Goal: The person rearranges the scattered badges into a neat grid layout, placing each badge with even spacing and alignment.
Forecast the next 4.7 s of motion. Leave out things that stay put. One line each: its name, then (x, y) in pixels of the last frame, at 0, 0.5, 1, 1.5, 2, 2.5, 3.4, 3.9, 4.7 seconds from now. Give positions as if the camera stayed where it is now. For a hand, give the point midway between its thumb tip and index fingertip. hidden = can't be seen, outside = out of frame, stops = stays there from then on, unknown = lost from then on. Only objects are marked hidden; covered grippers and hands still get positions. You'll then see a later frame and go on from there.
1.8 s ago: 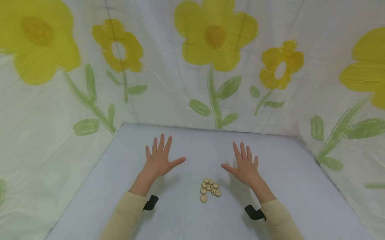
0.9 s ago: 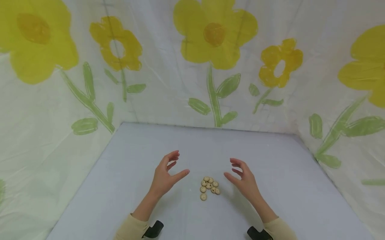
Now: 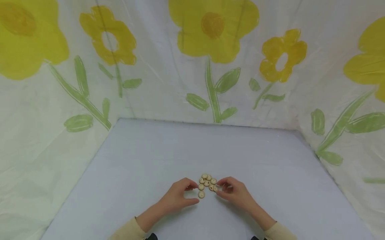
round wooden badge: (215, 189) (216, 190) (216, 189) (216, 189) (215, 180) (211, 168) (204, 153) (198, 146) (192, 139)
right hand: (215, 189) (214, 190) (213, 190) (213, 190) (213, 181) (209, 169) (202, 154) (197, 147) (190, 140)

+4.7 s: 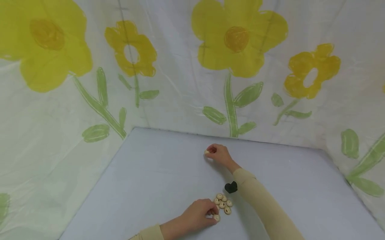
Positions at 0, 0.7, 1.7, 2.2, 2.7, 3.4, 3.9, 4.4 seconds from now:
right hand: (204, 153) (202, 149) (201, 148) (205, 149) (211, 150) (217, 158) (221, 167) (224, 175)

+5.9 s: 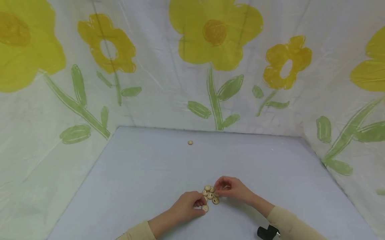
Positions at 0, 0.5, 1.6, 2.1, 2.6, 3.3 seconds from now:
round wooden badge with dark mark: (215, 201) (215, 200) (215, 202) (214, 199) (213, 190) (212, 179)
right hand: (213, 191) (213, 197) (212, 203) (212, 200) (211, 190) (210, 180)

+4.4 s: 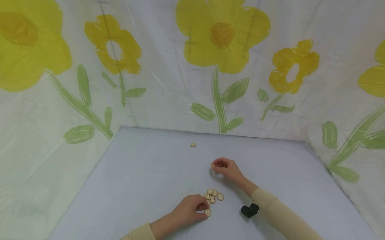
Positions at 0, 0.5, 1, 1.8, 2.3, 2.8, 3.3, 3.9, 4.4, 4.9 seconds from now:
round wooden badge with dark mark: (212, 165) (211, 160) (211, 156) (212, 150) (211, 147) stops
right hand: (211, 166) (210, 161) (209, 157) (209, 151) (208, 147) (209, 145) (210, 146) stops

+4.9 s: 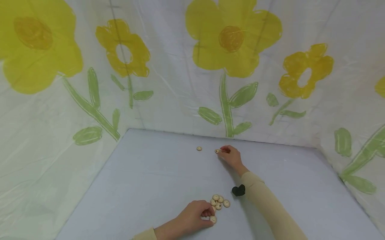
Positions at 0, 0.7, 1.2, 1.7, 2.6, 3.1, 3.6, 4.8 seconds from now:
right hand: (218, 151) (220, 153) (222, 157) (221, 162) (225, 174) (225, 182) (227, 189) (227, 200)

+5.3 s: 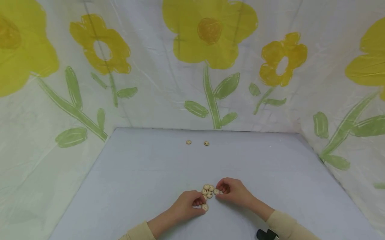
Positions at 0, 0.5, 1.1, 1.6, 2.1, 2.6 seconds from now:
round wooden badge: (217, 192) (216, 192) (217, 192) (217, 191) (217, 188) (218, 180)
right hand: (214, 193) (214, 193) (215, 193) (214, 192) (214, 188) (216, 181)

